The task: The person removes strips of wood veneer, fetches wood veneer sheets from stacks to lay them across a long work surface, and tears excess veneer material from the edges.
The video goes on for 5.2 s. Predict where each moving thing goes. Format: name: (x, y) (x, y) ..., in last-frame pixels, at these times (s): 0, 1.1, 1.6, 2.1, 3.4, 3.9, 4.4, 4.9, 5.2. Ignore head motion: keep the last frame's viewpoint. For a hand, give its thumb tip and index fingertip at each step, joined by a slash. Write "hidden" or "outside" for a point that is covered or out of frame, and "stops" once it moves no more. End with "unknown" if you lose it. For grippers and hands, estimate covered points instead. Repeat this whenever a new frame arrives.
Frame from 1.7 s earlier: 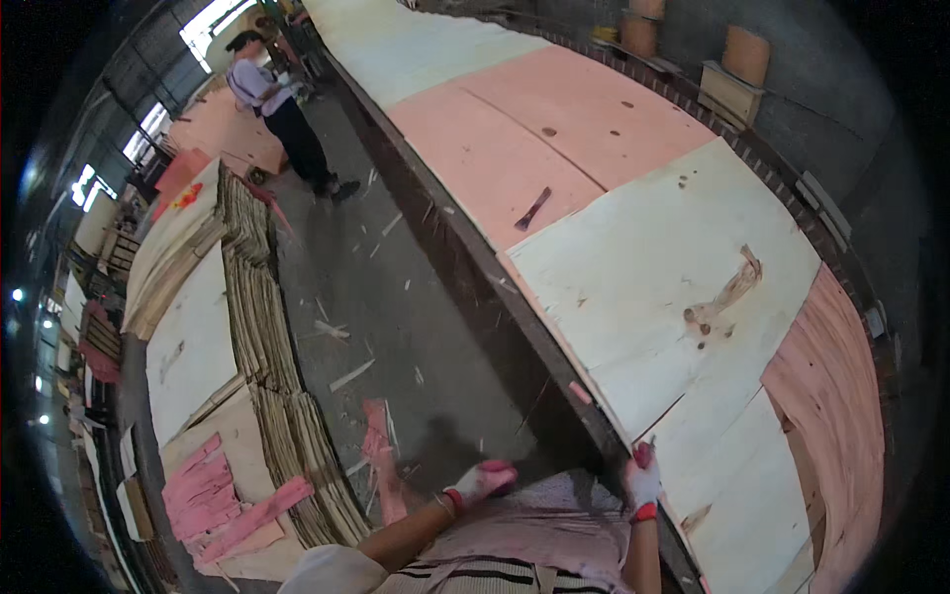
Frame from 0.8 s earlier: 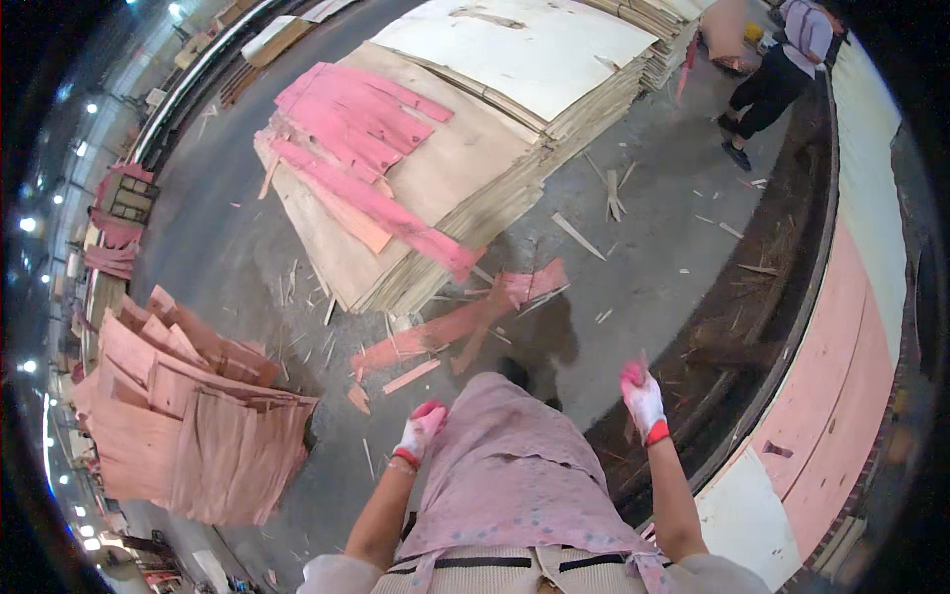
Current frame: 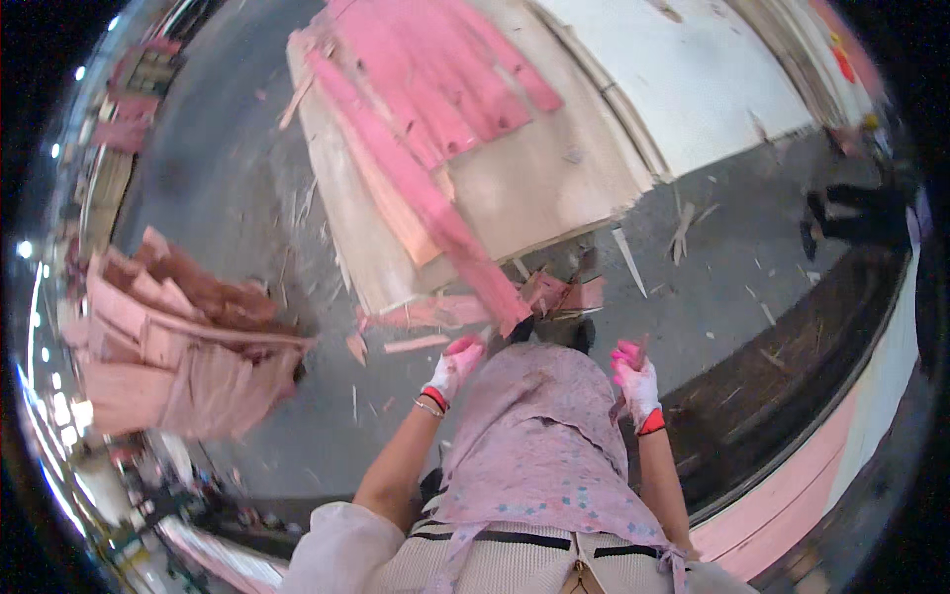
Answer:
long pink veneer strip: (411, 181) (411, 181) (408, 156) (417, 150) (330, 234) (313, 182) (669, 188) (503, 140) (270, 182)
narrow pink veneer strip: hidden hidden hidden hidden hidden hidden (128, 428) (198, 110) (277, 127)
metal scraper knife: (641, 353) (522, 198) (494, 239) hidden (358, 275) (320, 220) (408, 209) (513, 204) (294, 261)
left hand: (474, 344)/(478, 340) (466, 441)/(467, 438) (393, 304)/(397, 292) (399, 268)/(385, 257) (386, 435)/(352, 412) (296, 290)/(280, 269) (148, 436)/(137, 430) (119, 244)/(136, 221) (252, 338)/(236, 296)
right hand: (619, 360)/(622, 344) (508, 217)/(513, 207) (481, 251)/(495, 230) (502, 280)/(526, 264) (349, 309)/(345, 294) (305, 244)/(305, 241) (683, 155)/(685, 151) (496, 223)/(483, 203) (287, 292)/(281, 278)

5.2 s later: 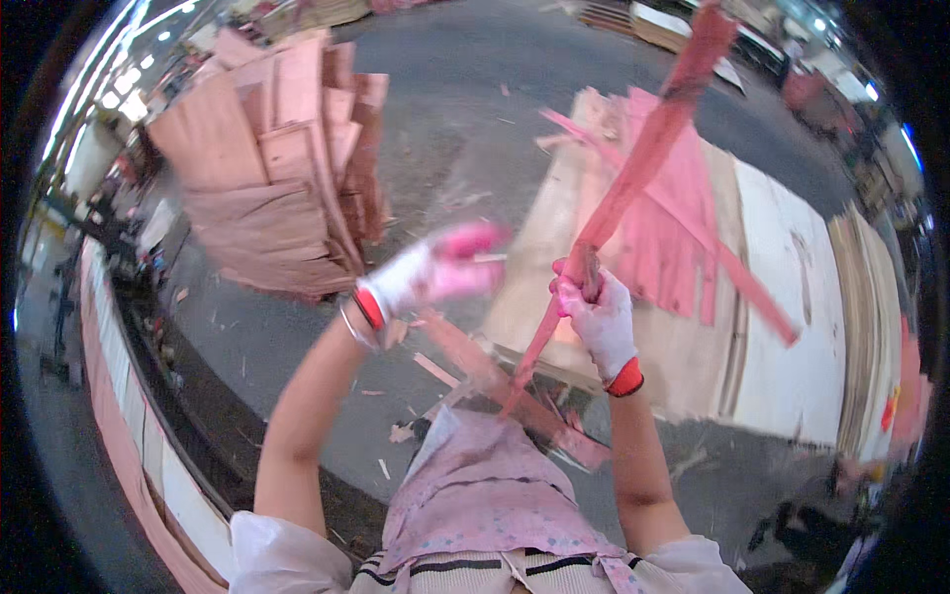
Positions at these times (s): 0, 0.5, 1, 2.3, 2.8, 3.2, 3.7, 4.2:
long pink veneer strip: (609, 215) (203, 329) (162, 347) (122, 462) (138, 491) (143, 494) (140, 487) (140, 487)
metal scraper knife: (589, 278) (235, 358) (176, 331) (124, 456) (141, 487) (147, 488) (142, 476) (145, 443)
left hand: (491, 278)/(497, 235) (225, 405)/(238, 396) (182, 405)/(193, 402) (174, 447)/(181, 449) (157, 424)/(163, 426) (156, 423)/(157, 422) (161, 420)/(164, 418) (162, 421)/(173, 422)
right hand: (562, 287)/(559, 272) (211, 335)/(216, 318) (169, 331)/(171, 327) (126, 457)/(127, 458) (140, 487)/(143, 488) (145, 489)/(148, 488) (141, 485)/(142, 486) (143, 454)/(149, 459)

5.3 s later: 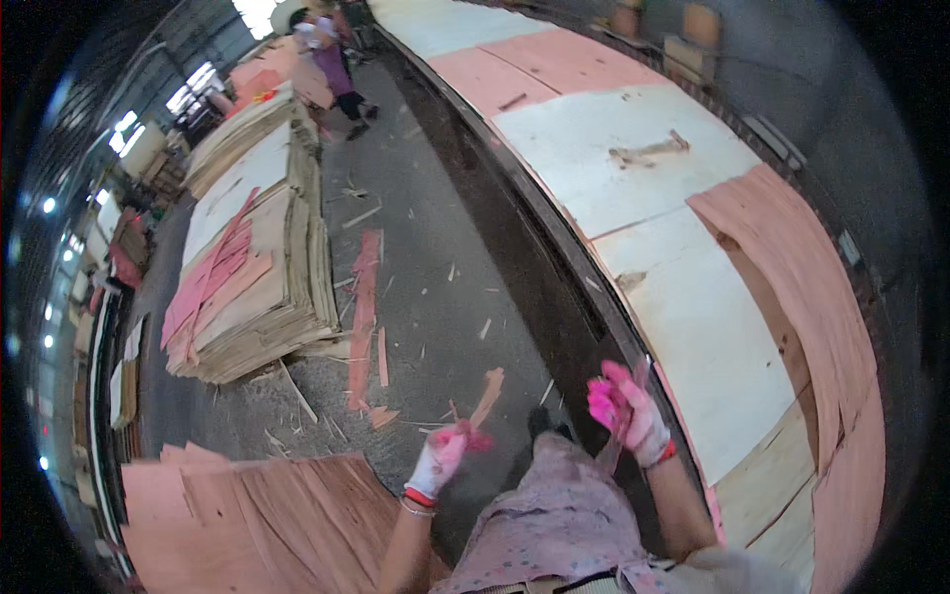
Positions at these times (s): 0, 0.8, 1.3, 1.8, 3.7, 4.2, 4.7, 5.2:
metal scraper knife: (625, 413) (389, 163) (488, 125) hidden (347, 46) (337, 46) (342, 49) (357, 40)
dark metal scraper knife: (512, 101) (512, 101) (512, 101) (536, 122) (344, 43) (334, 42) (339, 45) (356, 35)
large pale veneer sheet: (237, 131) (237, 131) (237, 131) (237, 131) (252, 120) (261, 105) (272, 112) (270, 108)
left hand: (463, 425)/(481, 437) (337, 419)/(338, 421) (309, 233)/(311, 235) (329, 199)/(331, 204) (290, 107)/(275, 106) (282, 94)/(278, 94) (294, 105)/(290, 115) (296, 104)/(300, 108)
right hand: (627, 380)/(610, 369) (391, 144)/(378, 154) (483, 114)/(488, 117) (534, 127)/(550, 127) (344, 46)/(346, 46) (334, 45)/(336, 45) (338, 45)/(340, 46) (354, 38)/(360, 35)

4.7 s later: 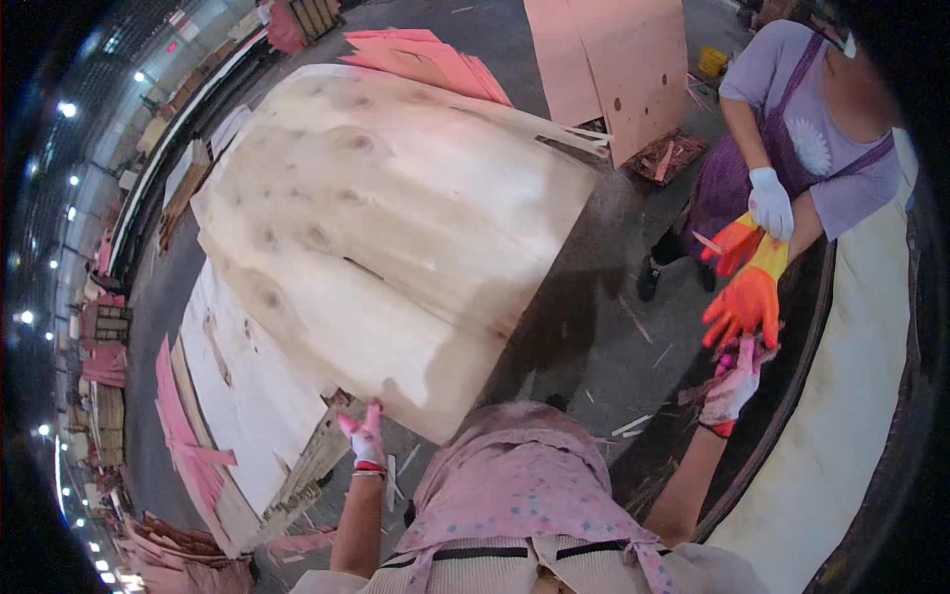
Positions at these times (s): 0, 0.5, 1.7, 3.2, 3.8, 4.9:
metal scraper knife: (723, 377) (786, 376) (703, 242) hidden (695, 79) (746, 63)
dark metal scraper knife: (747, 353) (806, 369) hidden hidden hidden hidden
large pale veneer sheet: (393, 238) (384, 225) (358, 293) stops
pink veneer sheet with dark knots: (638, 71) (638, 71) (638, 71) (653, 19) (666, 34) (702, 45)
left hand: (372, 406)/(355, 401) (381, 401)/(402, 394) (560, 177)/(557, 162) (657, 34)/(650, 35) (633, 20)/(632, 21) (671, 67)/(668, 71)
right hand: (751, 337)/(750, 336) (795, 366)/(810, 368) (688, 236)/(686, 228) (640, 67)/(643, 65) (686, 72)/(689, 73) (744, 63)/(754, 61)

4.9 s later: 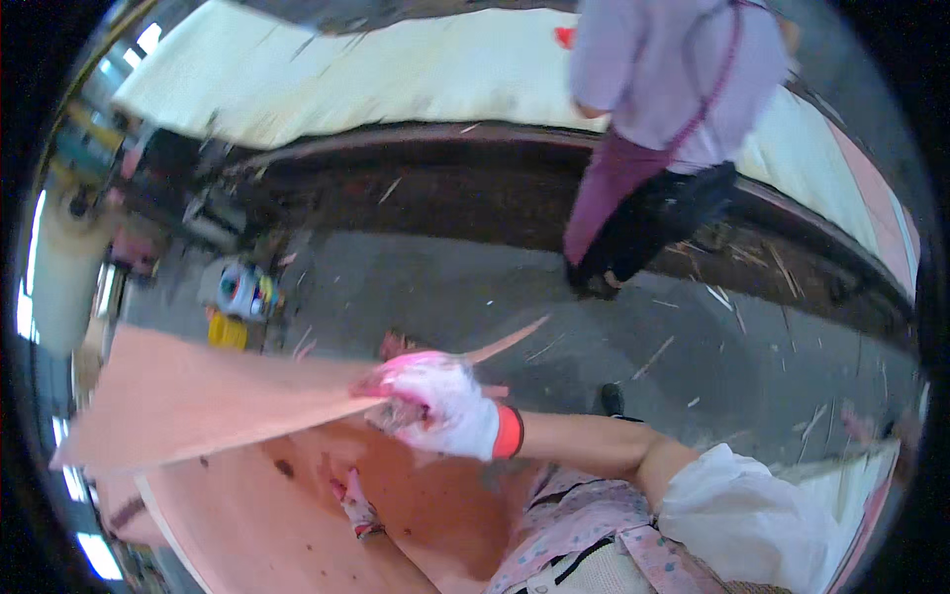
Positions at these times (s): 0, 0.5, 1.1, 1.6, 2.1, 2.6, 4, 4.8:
metal scraper knife: (398, 413) (780, 407) hidden hidden (909, 233) (891, 226) (897, 207) (849, 209)
pink veneer sheet with dark knots: (282, 445) (662, 368) (839, 314) (895, 292) (886, 166) (873, 189) (842, 176) (795, 150)
left hand: (343, 478)/(335, 469) (502, 334)/(493, 329) (768, 302)/(753, 297) (815, 273)/(805, 274) (832, 214)/(823, 217) unknown
right hand: (394, 417)/(370, 388) (764, 457)/(772, 417) unknown

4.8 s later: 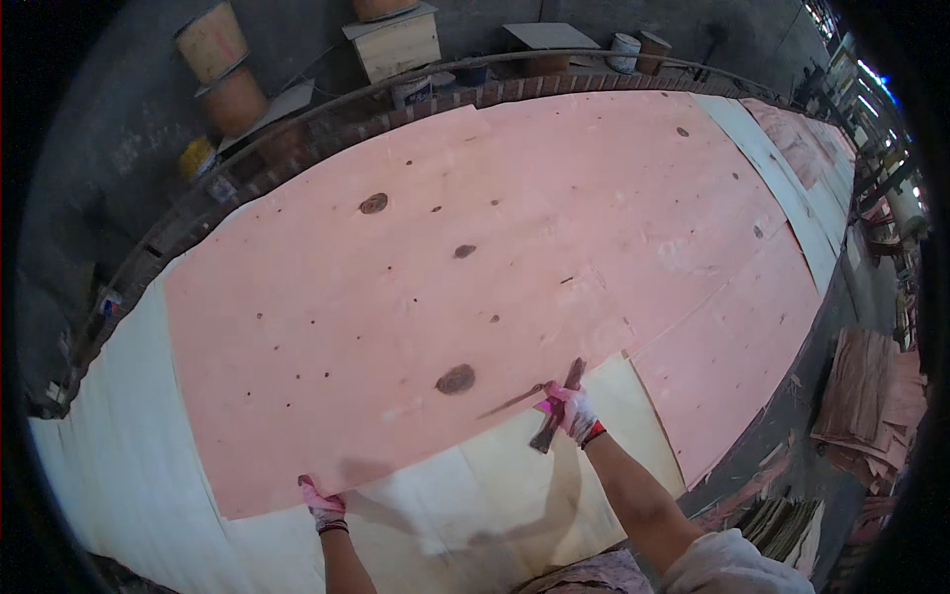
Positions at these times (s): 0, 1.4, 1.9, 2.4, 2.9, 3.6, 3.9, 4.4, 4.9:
metal scraper knife: (560, 404) (558, 406) (633, 528) (637, 542) (639, 501) (631, 503) (591, 476) (557, 402) (570, 411)
pink veneer sheet with dark knots: (393, 304) (381, 311) (375, 316) (375, 316) (375, 316) (375, 316) (375, 316) (375, 314) (357, 329)
left hand: (300, 476)/(312, 463) (316, 518)/(329, 513) (372, 588)/(390, 587) outside (394, 590)/(403, 582) (372, 569)/(371, 579) (325, 501)/(331, 503) (276, 488)/(300, 499) (244, 486)/(251, 490)
right hand: (552, 387)/(552, 385) (552, 389)/(550, 397) (646, 504)/(649, 500) (659, 512)/(655, 512) (655, 486)/(649, 489) (638, 485)/(628, 488) (593, 445)/(599, 458) (559, 370)/(556, 377) (570, 380)/(568, 381)

